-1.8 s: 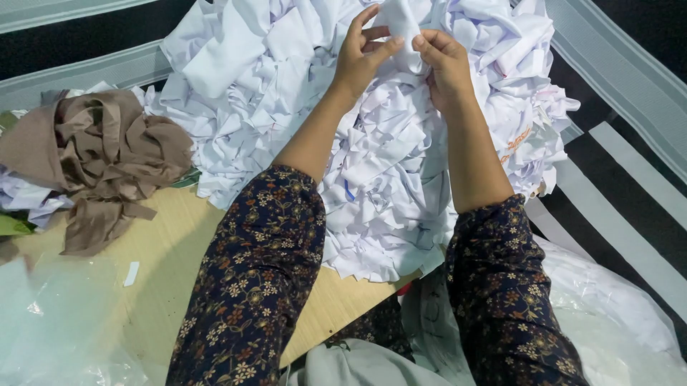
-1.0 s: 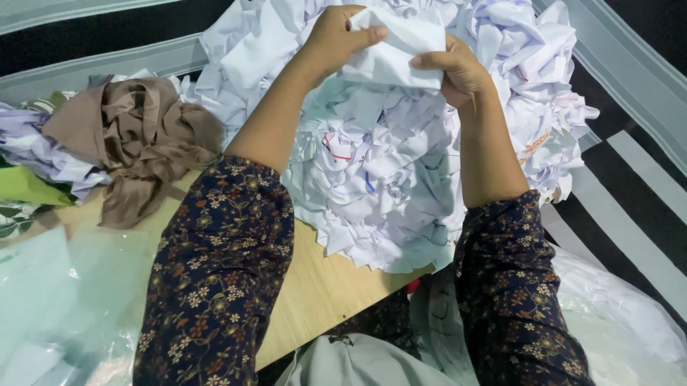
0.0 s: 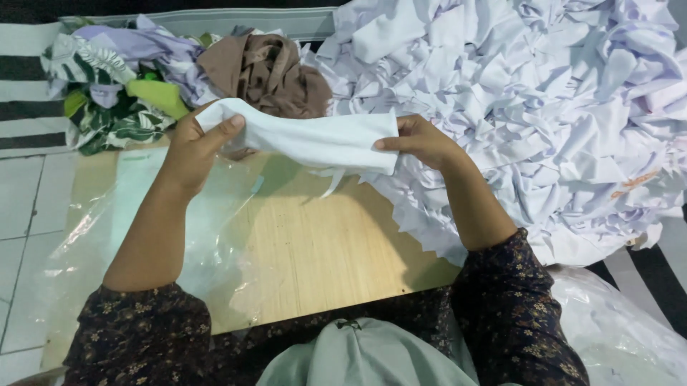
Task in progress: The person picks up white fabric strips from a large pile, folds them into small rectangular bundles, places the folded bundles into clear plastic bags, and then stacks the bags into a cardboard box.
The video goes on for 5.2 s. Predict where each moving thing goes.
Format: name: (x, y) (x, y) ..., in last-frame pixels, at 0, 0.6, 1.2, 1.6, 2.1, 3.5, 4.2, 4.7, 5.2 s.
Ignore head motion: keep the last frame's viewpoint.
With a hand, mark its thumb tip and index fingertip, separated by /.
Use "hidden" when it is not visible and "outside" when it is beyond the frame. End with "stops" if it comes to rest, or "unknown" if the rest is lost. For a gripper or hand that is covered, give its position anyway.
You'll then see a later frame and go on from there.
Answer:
wide white fabric strip: (306, 137) (302, 174) (292, 173) (284, 201) (267, 215) (320, 241) (313, 253) stops
pointed white fabric strip: hidden hidden hidden hidden (313, 224) (417, 246) (286, 275) (320, 252) (295, 278)
left hand: (248, 118)/(250, 115) (304, 134)/(323, 131) (238, 202)/(243, 193) (246, 242)/(252, 237) (247, 263)/(254, 265) (252, 277)/(260, 283) (349, 271)/(347, 225) (338, 267)/(338, 264) (332, 266)/(334, 263)
right hand: (372, 146)/(369, 135) (331, 189)/(318, 168) (392, 189)/(388, 181) (361, 220)/(363, 205) (380, 221)/(378, 218) (404, 226)/(408, 222) (368, 228)/(344, 207) (398, 189)/(395, 164) (336, 249)/(322, 220)

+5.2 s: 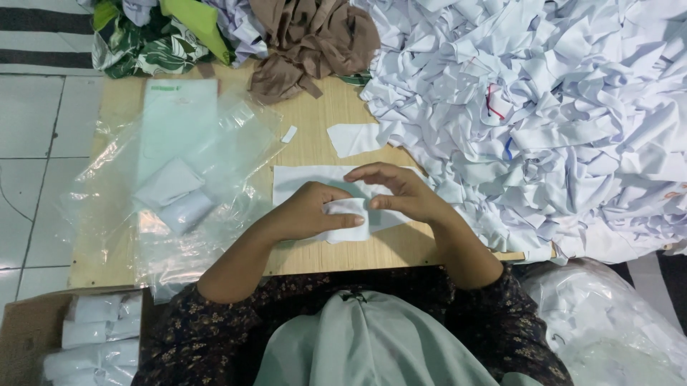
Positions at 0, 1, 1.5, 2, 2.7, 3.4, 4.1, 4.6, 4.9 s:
wide white fabric strip: (322, 177) (322, 177) (322, 177) (322, 177) (322, 177) (322, 177) (343, 196) stops
pointed white fabric strip: (349, 218) (347, 202) (347, 211) (347, 211) (347, 211) (347, 211) hidden hidden hidden
narrow white fabric strip: (357, 138) (357, 138) (360, 138) (362, 166) (340, 172) (346, 194) (345, 192) hidden hidden
left hand: (357, 222)/(357, 219) (294, 202)/(289, 188) (311, 170)/(306, 154) (359, 171)/(358, 140) (300, 170)/(300, 164) (287, 197)/(281, 182) (291, 177)/(289, 159) (280, 170)/(278, 168) (276, 169)/(277, 164)
right hand: (363, 206)/(350, 175) (410, 194)/(417, 195) (394, 139)/(392, 126) (367, 161)/(365, 152) (410, 171)/(410, 166) (411, 191)/(416, 187) (413, 170)/(410, 160) (411, 171)/(409, 164) (406, 174)/(407, 164)

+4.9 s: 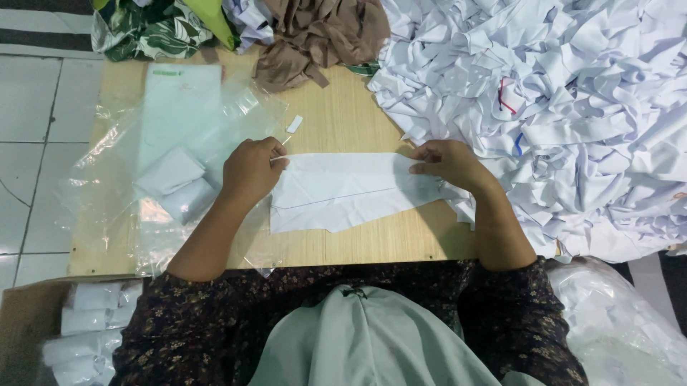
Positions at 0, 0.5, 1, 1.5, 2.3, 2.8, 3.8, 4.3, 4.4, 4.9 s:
wide white fabric strip: (350, 190) (349, 188) (335, 190) (323, 193) (334, 197) (348, 201) (356, 191) (353, 188) (353, 186) (352, 181)
left hand: (280, 161)/(281, 157) (279, 158)/(277, 155) (285, 176)/(274, 155) (283, 171)/(280, 169) (312, 178)/(307, 158) (357, 171)/(358, 156) (327, 229)/(340, 220) (339, 217)/(340, 215) (337, 214)/(338, 211) (328, 194)/(329, 189)
right hand: (412, 170)/(413, 160) (417, 175)/(423, 171) (377, 177)/(380, 167) (344, 172)/(343, 170) (345, 182)/(342, 181) (356, 207)/(362, 171) (385, 189)/(379, 180) (365, 219)/(365, 198) (369, 226)/(366, 201) (377, 191)/(374, 185)

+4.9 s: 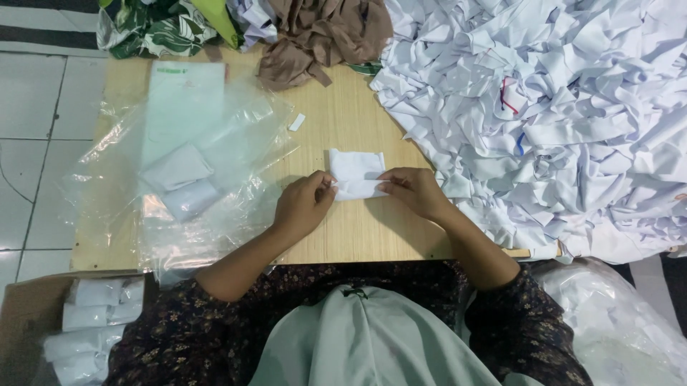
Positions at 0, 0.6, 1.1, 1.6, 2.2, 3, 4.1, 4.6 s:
wide white fabric strip: (357, 175) (357, 174) (357, 172) (356, 172) (358, 166) (355, 166) (321, 114) (362, 102)
clear plastic bag with folded white bundles: (184, 172) (184, 172) (184, 172) (184, 172) (184, 172) (184, 172) (186, 176) (226, 168)
left hand: (332, 190)/(332, 186) (344, 196)/(341, 191) (340, 192)/(339, 189) (343, 190)/(338, 177) (334, 161)/(330, 161) (345, 171)/(334, 161) (274, 146)/(267, 145) (326, 149)/(320, 148)
right hand: (381, 188)/(377, 182) (380, 183)/(380, 176) (373, 197)/(375, 184) (381, 178)/(379, 172) (381, 159)/(379, 157) (371, 163)/(365, 153) (318, 111)/(319, 110) (358, 102)/(360, 100)

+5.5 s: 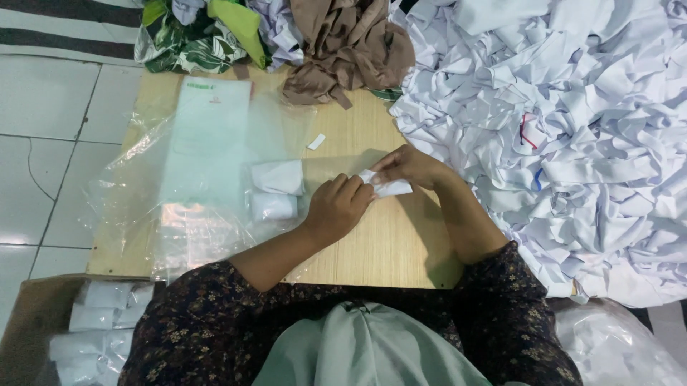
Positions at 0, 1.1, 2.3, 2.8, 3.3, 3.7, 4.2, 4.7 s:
wide white fabric strip: (386, 184) (339, 203) (345, 166) (337, 163) (312, 151) (246, 156) (235, 168) (231, 162)
clear plastic bag with folded white bundles: (284, 188) (305, 197) (311, 186) (312, 176) (292, 169) (229, 167) (218, 181) (203, 160)
left hand: (371, 193)/(364, 194) (336, 164)/(331, 152) (322, 123)/(323, 132) (314, 146)/(306, 131) (265, 193)/(262, 168) (171, 166)/(133, 143) (194, 174)/(186, 167) (276, 140)/(272, 130)
right hand: (373, 181)/(369, 174) (363, 196)/(333, 174) (374, 157)/(375, 150) (350, 138)/(355, 113) (310, 100)/(319, 79) (270, 123)/(276, 104) (255, 149)/(243, 128) (320, 123)/(315, 104)

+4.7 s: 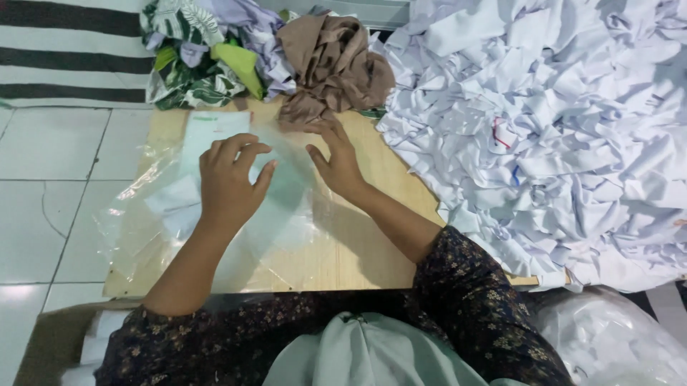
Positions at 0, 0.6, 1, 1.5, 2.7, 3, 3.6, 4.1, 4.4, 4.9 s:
tapered white fabric strip: hidden hidden hidden (616, 92) (634, 93) (641, 77) (654, 47) (589, 47) (499, 42) (439, 127)
crumpled white fabric scrap: hidden hidden hidden (594, 77) (637, 50) (587, 22) (564, 23) hidden hidden hidden
left hand: (271, 161)/(267, 152) (509, 132)/(517, 122) (599, 85)/(612, 78) (583, 82)/(587, 76) (602, 67)/(619, 55) (571, 25)/outside (545, 47)/(564, 1) (531, 50)/(524, 48) (526, 1)/(500, 17) (441, 58)/(423, 73)
right hand: (310, 144)/(305, 127) (568, 109)/(570, 99) (658, 90)/(653, 77) (608, 75)/(625, 71) outside outside outside outside (579, 15)/outside (455, 132)/(436, 118)

